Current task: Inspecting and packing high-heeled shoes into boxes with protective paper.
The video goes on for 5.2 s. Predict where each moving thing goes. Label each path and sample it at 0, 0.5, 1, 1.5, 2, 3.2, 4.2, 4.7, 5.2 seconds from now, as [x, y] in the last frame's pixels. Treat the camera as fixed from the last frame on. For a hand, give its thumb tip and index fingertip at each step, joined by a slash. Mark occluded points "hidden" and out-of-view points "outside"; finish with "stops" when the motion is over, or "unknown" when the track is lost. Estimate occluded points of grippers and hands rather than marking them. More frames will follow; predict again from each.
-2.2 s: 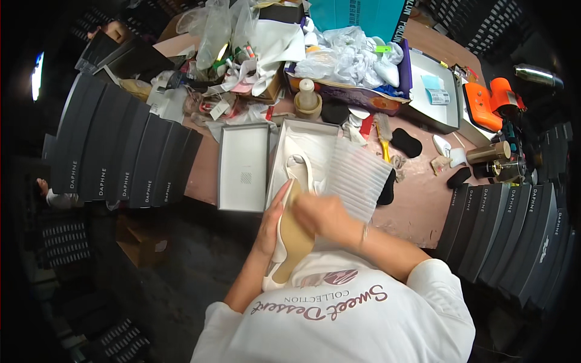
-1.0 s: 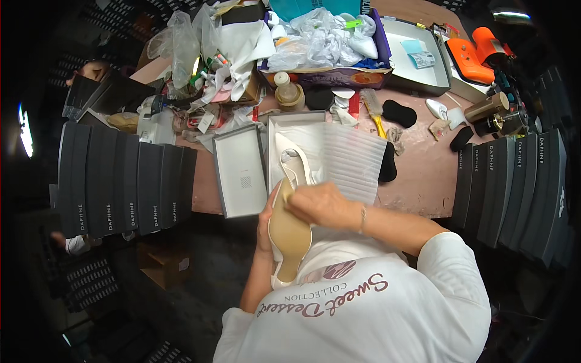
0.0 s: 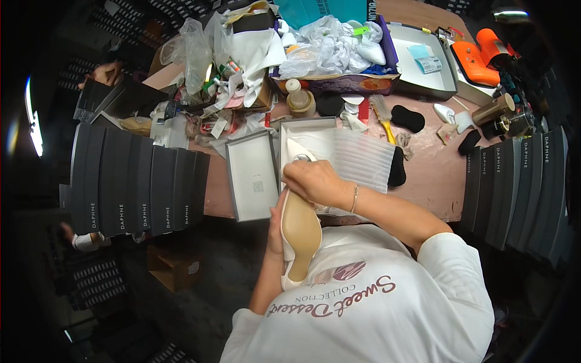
white high-heeled shoe with tan sole: [299, 236] [299, 232] [261, 164] [259, 177] stops
white high-heeled shoe with tan sole: [300, 154] [300, 154] [300, 154] [284, 183] [318, 229] [291, 223] [292, 227] [295, 228] [293, 217]
small stained white cleaning cloth: [299, 190] [300, 188] [342, 167] [344, 138] [317, 156] hidden hidden hidden [313, 213]
left hand: [267, 206]/[290, 186] [279, 206]/[295, 182] [300, 176]/[289, 164] [262, 204]/[263, 210] [290, 226]/[299, 197] [273, 198]/[302, 189] [264, 204]/[297, 188] [265, 202]/[296, 190] [274, 201]/[302, 181]
right hand: [292, 214]/[292, 207] [308, 200]/[309, 195] [339, 148]/[334, 159] [343, 121]/[340, 127] [307, 137]/[308, 145] [292, 237]/[298, 231] [289, 224]/[293, 217] [287, 216]/[283, 206] [317, 217]/[325, 215]

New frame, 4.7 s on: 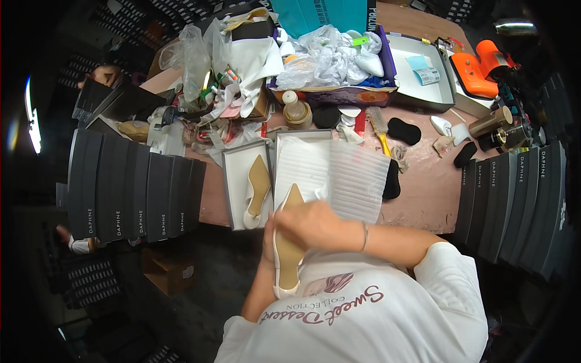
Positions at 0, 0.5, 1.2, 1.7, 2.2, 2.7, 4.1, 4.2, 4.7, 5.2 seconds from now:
white high-heeled shoe with tan sole: [257, 190] [257, 190] [257, 190] [257, 190] [257, 190] [257, 190] [257, 190] [257, 190] [256, 190] [239, 197]
white high-heeled shoe with tan sole: [290, 241] [290, 233] [294, 234] [254, 206] [267, 216] [271, 206] [284, 213] [285, 214] [346, 169] [361, 187]
small stained white cleaning cloth: hidden [308, 227] [300, 169] hidden hidden hidden hidden hidden hidden hidden
left hand: [261, 212]/[293, 201] [270, 213]/[299, 193] [268, 211]/[304, 197] [226, 166]/[257, 160] [243, 167]/[264, 167] [269, 196]/[282, 181] [235, 208]/[254, 196] [233, 206]/[252, 196] [257, 212]/[250, 209] [247, 223]/[239, 219]
right hand: [283, 229]/[279, 219] [312, 232]/[320, 230] [301, 177]/[304, 174] [327, 206]/[320, 178] [303, 256]/[290, 223] [314, 221]/[296, 227] [346, 190]/[324, 192] [348, 193]/[330, 192] [361, 213]/[364, 193] [308, 210]/[317, 171]

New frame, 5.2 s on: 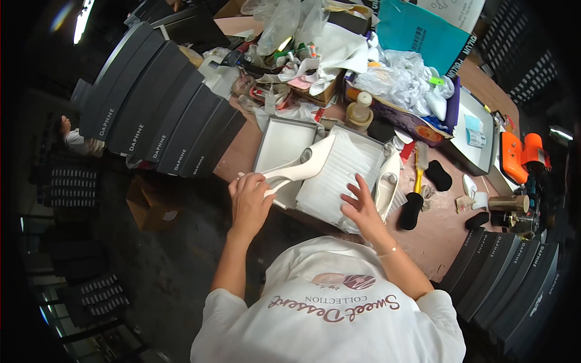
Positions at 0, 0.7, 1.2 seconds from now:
white high-heeled shoe with tan sole: [295, 167] [351, 213] [327, 204]
left hand: [274, 196]/[270, 189] [344, 224]/[342, 207] [324, 198]/[319, 184]
right hand: [340, 207]/[358, 175] [351, 177]/[340, 170] [358, 216]/[355, 191]

